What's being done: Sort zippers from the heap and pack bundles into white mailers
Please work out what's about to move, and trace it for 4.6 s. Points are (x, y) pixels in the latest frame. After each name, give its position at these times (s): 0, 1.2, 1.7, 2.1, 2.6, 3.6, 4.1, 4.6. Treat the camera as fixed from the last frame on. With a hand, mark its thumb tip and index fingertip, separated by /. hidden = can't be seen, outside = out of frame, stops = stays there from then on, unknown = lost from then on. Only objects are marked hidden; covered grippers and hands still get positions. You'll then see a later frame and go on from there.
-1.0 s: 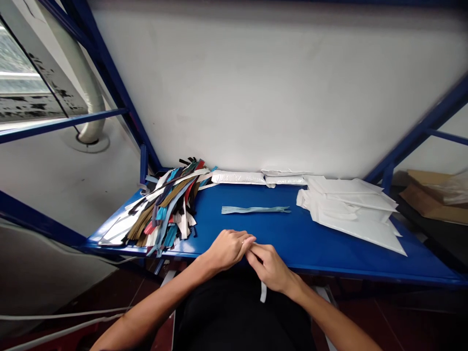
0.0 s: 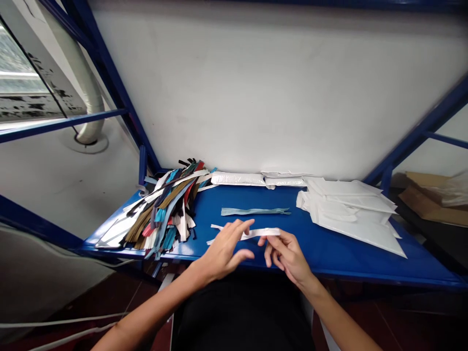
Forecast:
narrow white zipper: (252, 233) (259, 217) stops
dark brown zipper: hidden hidden (217, 205) (255, 233) (254, 248) (255, 279) (241, 266) (239, 269)
left hand: (254, 249)/(255, 220) (172, 186)/(172, 184) (206, 199)/(207, 200) (251, 235)/(250, 239) (255, 250)/(258, 239) (255, 248)/(251, 248) (251, 235)/(251, 243) (255, 239)/(255, 241)
right hand: (266, 234)/(258, 242) (287, 216)/(288, 213) (261, 237)/(251, 235) (262, 236)/(254, 237) (256, 238)/(259, 244) (251, 255)/(254, 261) (249, 253)/(244, 251) (249, 245)/(249, 257)

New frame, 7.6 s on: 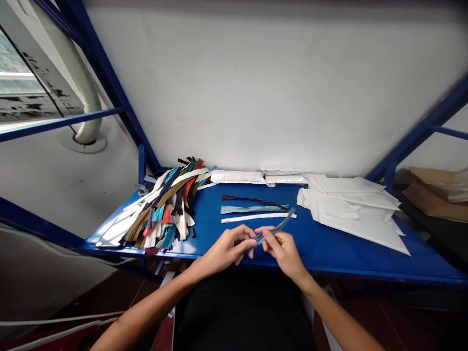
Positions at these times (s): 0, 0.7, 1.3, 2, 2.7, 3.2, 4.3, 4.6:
gray-blue zipper: (267, 233) (262, 222) (278, 228) (260, 211) (239, 219) (245, 207) (255, 200) (255, 200)
tan zipper: hidden hidden hidden hidden hidden hidden (270, 242) (264, 261)
left hand: (258, 240)/(257, 243) (253, 227)/(256, 235) (258, 244)/(264, 227) (216, 206)/(223, 206) (253, 244)/(266, 235) (200, 194)/(205, 191) (252, 287)/(255, 294) (254, 269)/(258, 267)
right hand: (264, 229)/(256, 236) (241, 249)/(239, 254) (250, 243)/(255, 259) (301, 210)/(296, 219) (249, 250)/(251, 262) (284, 213)/(281, 212) (275, 223)/(268, 224) (266, 233)/(259, 229)

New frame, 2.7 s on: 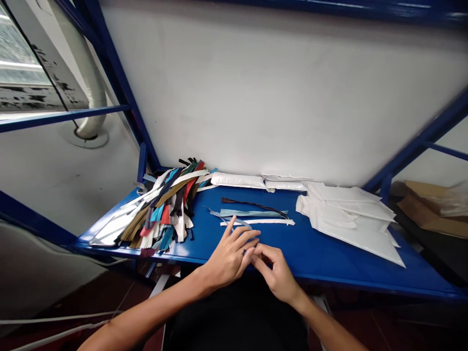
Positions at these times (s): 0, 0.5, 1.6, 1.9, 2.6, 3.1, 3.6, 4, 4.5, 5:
gray-blue zipper: (240, 223) (245, 211) (257, 205) stops
tan zipper: hidden hidden (274, 247) (268, 265) (249, 267) (233, 241) (250, 234) (245, 218) (253, 211) (254, 209)
left hand: (253, 249)/(265, 241) (201, 196)/(205, 193) (249, 294)/(252, 301) (253, 275)/(256, 274) (250, 245)/(251, 249) (207, 211)/(208, 216) (248, 260)/(250, 218) (253, 252)/(266, 243) (215, 200)/(213, 186) (168, 188)/(168, 191)
right hand: (248, 255)/(249, 268) (283, 220)/(280, 218) (275, 229)/(267, 230) (265, 239)/(258, 235) (248, 254)/(240, 259) (248, 258)/(238, 263) (254, 251)/(251, 260) (252, 252)/(249, 262) (285, 217)/(280, 219) (274, 223)/(272, 219)

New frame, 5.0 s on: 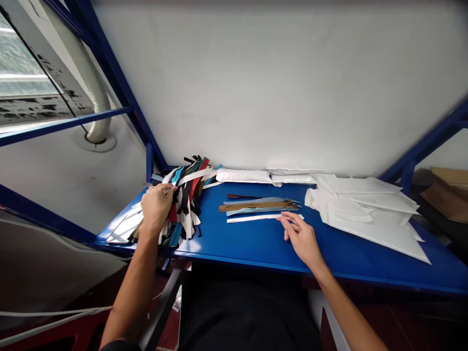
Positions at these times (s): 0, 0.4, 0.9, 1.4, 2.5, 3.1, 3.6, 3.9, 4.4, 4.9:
navy zipper: (167, 192) (254, 241) (254, 240) (256, 219) (253, 220) (264, 221) (275, 227) (276, 227) (278, 228) (259, 204)
left hand: (174, 187)/(175, 189) (248, 251)/(251, 254) (246, 231)/(245, 238) (229, 207)/(232, 212) (257, 241)/(259, 244) (233, 216)/(228, 223) (249, 231)/(250, 237) (254, 244)/(259, 249) (254, 239)/(250, 249) (219, 196)/(218, 200)
right hand: (282, 219)/(280, 215) (274, 230)/(250, 237) (267, 264)/(250, 239) (273, 239)/(261, 233) (260, 241)/(247, 240) (295, 219)/(286, 222) (254, 244)/(255, 240) (257, 243)/(261, 249) (259, 246)/(259, 258) (295, 213)/(292, 221)

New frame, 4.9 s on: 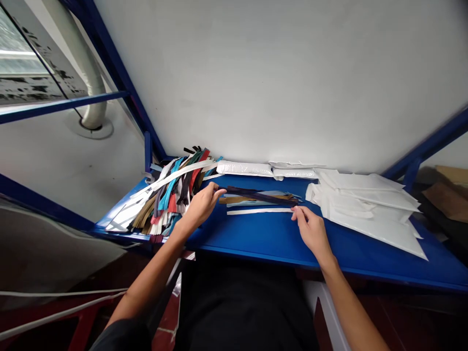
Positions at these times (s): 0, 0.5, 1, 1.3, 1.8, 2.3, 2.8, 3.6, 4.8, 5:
wide cream zipper: (178, 174) (179, 173) (279, 254) (279, 240) (256, 242) (284, 276) (264, 225) (235, 205) (264, 195) (264, 195)
left hand: (220, 188)/(218, 192) (175, 174)/(174, 175) (274, 293)/(286, 287) (256, 248)/(262, 227) (255, 230)/(264, 229) (253, 233)/(259, 225) (234, 235)/(236, 230) (186, 185)/(202, 192) (263, 246)/(257, 259) (256, 238)/(254, 251)
right hand: (296, 207)/(292, 215) (283, 214)/(280, 217) (272, 219)/(267, 211) (272, 233)/(265, 241) (250, 247)/(254, 250) (257, 238)/(265, 251) (298, 216)/(291, 219) (284, 223)/(286, 234) (279, 220)/(270, 222) (296, 210)/(287, 214)

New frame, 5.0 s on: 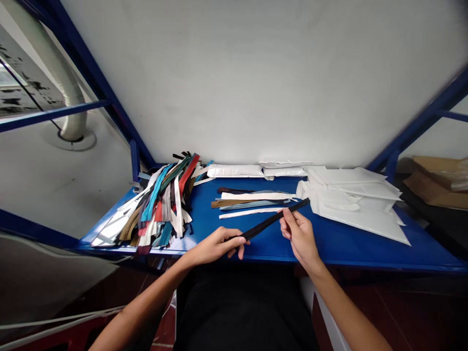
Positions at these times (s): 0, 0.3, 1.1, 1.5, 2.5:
black zipper: (266, 223) (253, 217) (269, 226) (280, 231) (255, 214)
left hand: (247, 239)/(247, 253) (243, 223)/(241, 243) (256, 260)/(267, 231) (253, 236)/(250, 241) (220, 221)/(214, 230)
right hand: (285, 208)/(278, 213) (247, 240)/(241, 236) (248, 249)/(257, 267) (258, 237)/(256, 246) (296, 210)/(296, 215)

